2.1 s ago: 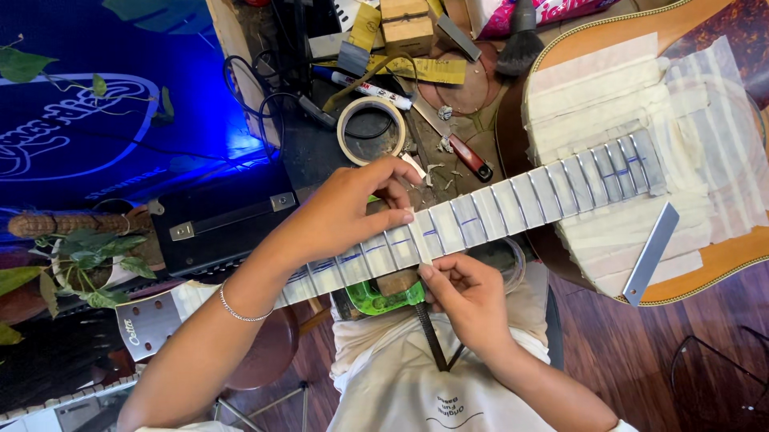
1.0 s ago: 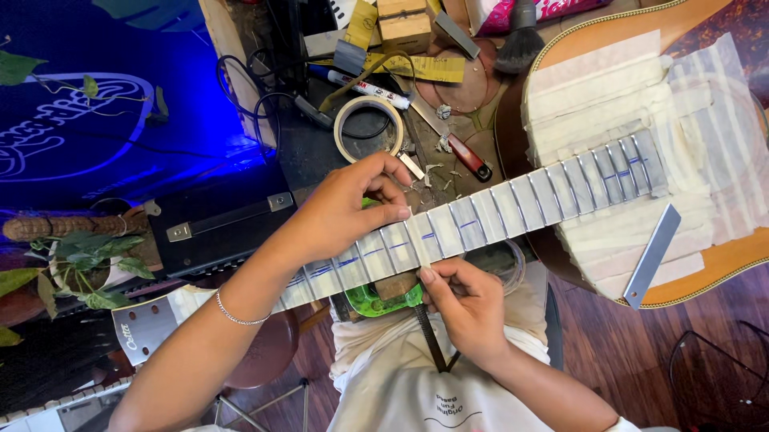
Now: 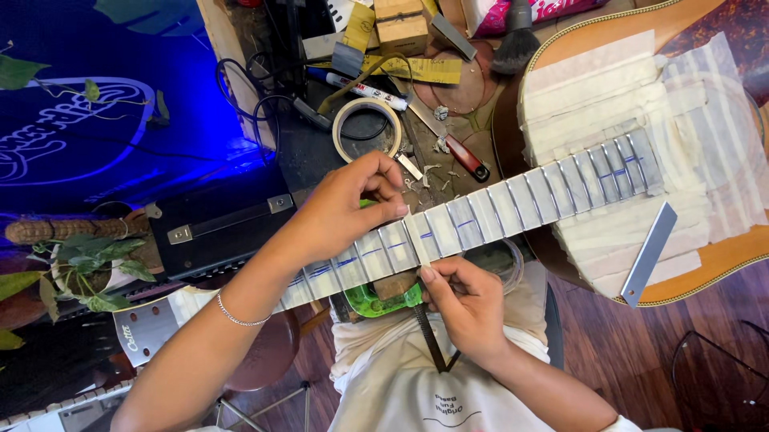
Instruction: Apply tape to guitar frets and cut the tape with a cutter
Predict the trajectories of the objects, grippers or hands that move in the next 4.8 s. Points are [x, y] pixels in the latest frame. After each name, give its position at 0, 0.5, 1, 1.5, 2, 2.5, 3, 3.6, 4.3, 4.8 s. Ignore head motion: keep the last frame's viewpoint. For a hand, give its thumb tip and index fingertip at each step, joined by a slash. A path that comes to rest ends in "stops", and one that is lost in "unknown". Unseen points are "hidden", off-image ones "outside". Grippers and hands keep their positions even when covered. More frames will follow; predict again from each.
left hand: [406, 209]/[397, 190] [406, 211]/[397, 194] [405, 210]/[396, 193] [406, 209]/[393, 195] [405, 209]/[387, 197] [404, 210]/[383, 199] [399, 215]/[391, 202] [402, 213]/[398, 203] stops
right hand: [425, 271]/[423, 280] [424, 273]/[421, 281] [424, 274]/[421, 281] [424, 272]/[422, 281] [424, 272]/[423, 282] [424, 272]/[423, 282] [424, 270]/[422, 293] [426, 242]/[430, 204] [419, 238]/[424, 215] [412, 229]/[423, 222]

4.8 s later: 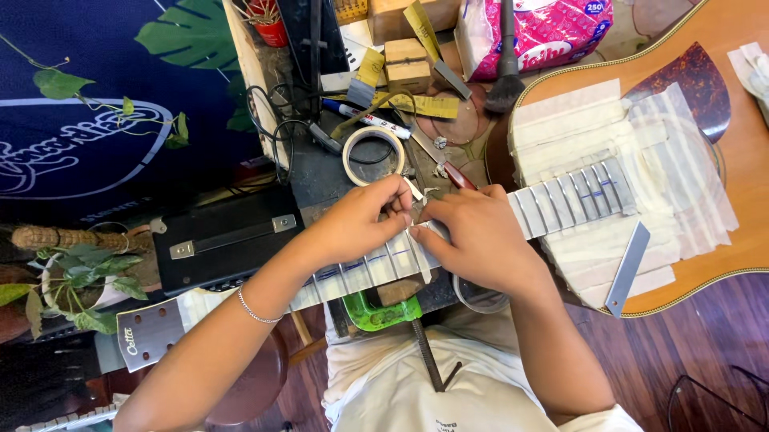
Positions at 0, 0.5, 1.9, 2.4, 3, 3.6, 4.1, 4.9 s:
narrow masking tape strip: [418, 254] [419, 253] [421, 247] hidden hidden [384, 262] stops
left hand: [405, 220]/[405, 212] [406, 220]/[408, 211] [432, 271]/[416, 218] [423, 265]/[421, 213] [431, 270]/[423, 212] [358, 295]/[334, 246] [333, 304]/[299, 265] [342, 245]/[342, 255]
right hand: [417, 234]/[427, 230] [425, 260]/[419, 214] [452, 193]/[443, 184] [493, 182]/[474, 170] [504, 187]/[489, 171] [502, 190]/[488, 176] [472, 200]/[458, 188] [452, 196]/[435, 191]

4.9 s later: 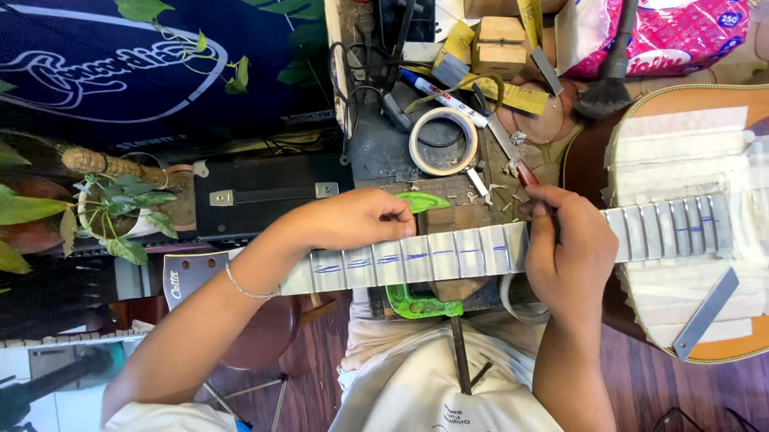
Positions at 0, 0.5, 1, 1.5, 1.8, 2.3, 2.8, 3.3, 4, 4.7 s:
short curled masking tape strip: hidden hidden hidden [411, 259] [411, 259] [413, 258] [408, 295] [406, 259] [404, 245] [389, 207]
left hand: [409, 230]/[404, 239] [407, 233]/[397, 244] [410, 230]/[400, 241] [416, 239]/[408, 237] [413, 234]/[402, 237] [412, 246]/[395, 245] [394, 323]/[385, 320] [402, 253]/[391, 239] [399, 230]/[421, 193] [396, 225]/[394, 226]
right hand: [544, 202]/[526, 193] [539, 203]/[524, 192] [528, 209]/[516, 196] [530, 210]/[518, 198] [531, 209]/[519, 197] [531, 211]/[520, 198] [530, 212]/[518, 200] [529, 212]/[521, 202] [529, 213]/[522, 201] [523, 215]/[521, 205]

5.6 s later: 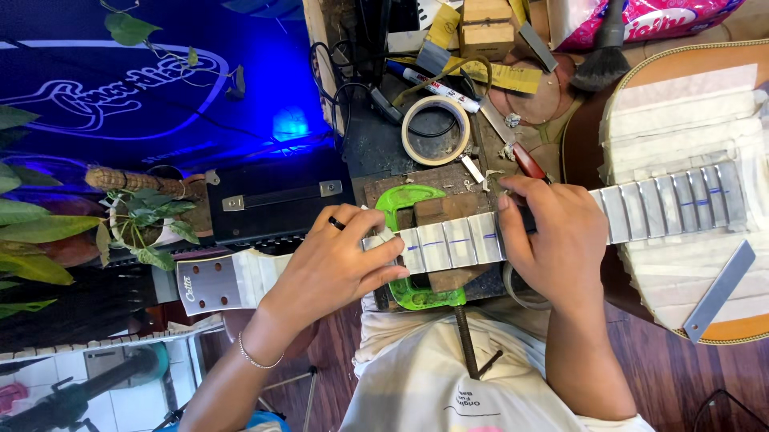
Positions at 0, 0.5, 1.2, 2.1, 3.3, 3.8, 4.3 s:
short curled masking tape strip: [376, 233] [379, 229] [375, 229] [369, 202] [379, 237] [382, 237] [386, 232]
left hand: [403, 268]/[399, 245] [402, 270]/[396, 238] [403, 268]/[395, 245] [363, 199]/[359, 201] [381, 269]/[382, 263] [381, 269]/[381, 264] [388, 279]/[389, 275]
right hand: [505, 197]/[505, 186] [505, 199]/[505, 187] [502, 198]/[503, 188] [499, 198]/[500, 185] [378, 231]/[387, 232] [382, 231]/[395, 229] [391, 228]/[407, 232]

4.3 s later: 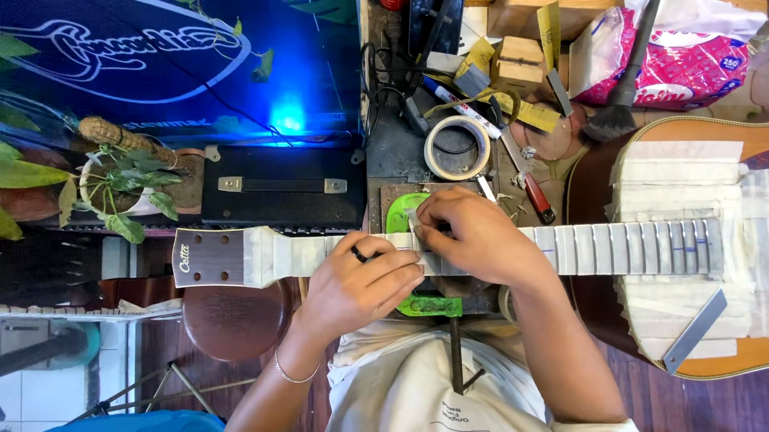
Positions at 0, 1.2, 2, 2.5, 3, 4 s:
left hand: [419, 275]/[419, 272] [422, 258]/[419, 259] [422, 240]/[425, 245] [414, 236]/[403, 261] [394, 227]/[397, 248] [426, 242]/[429, 240]
right hand: [418, 230]/[431, 236] [422, 226]/[429, 232] [426, 225]/[429, 228] [422, 234]/[430, 236] [432, 233]/[439, 240] [576, 357]/[572, 349]

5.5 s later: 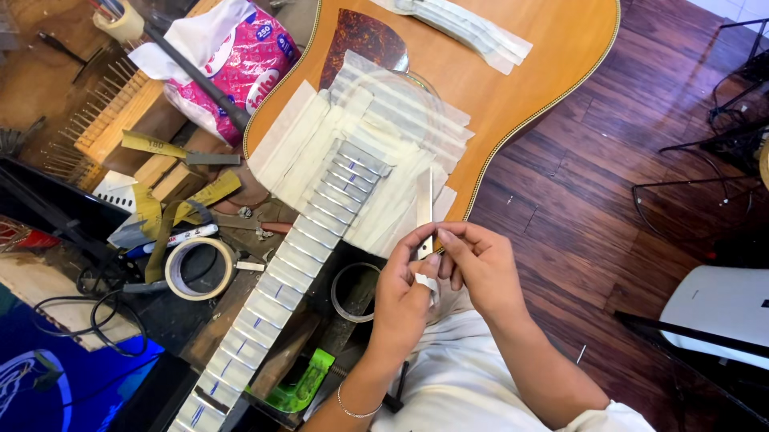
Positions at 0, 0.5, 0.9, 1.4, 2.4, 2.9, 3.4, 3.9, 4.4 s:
steel cutter blade: [424, 212] [413, 245] [391, 347] outside [218, 412] [214, 414] [217, 412] [209, 412] [210, 415]
short curled masking tape strip: [427, 284] [402, 305] [359, 394] outside [142, 431] [147, 413] stops
left hand: [437, 257]/[437, 229] [421, 278]/[430, 269] [386, 364]/[393, 365] outside [146, 427]/[149, 417] [165, 416]/[133, 401] [159, 417]/[135, 401] stops
right hand: [442, 233]/[431, 235] [433, 273]/[431, 258] [398, 354]/[402, 345] outside [249, 418]/[226, 378] [243, 422]/[225, 378] [246, 422]/[227, 377] [237, 421]/[221, 376] [239, 425]/[218, 380]

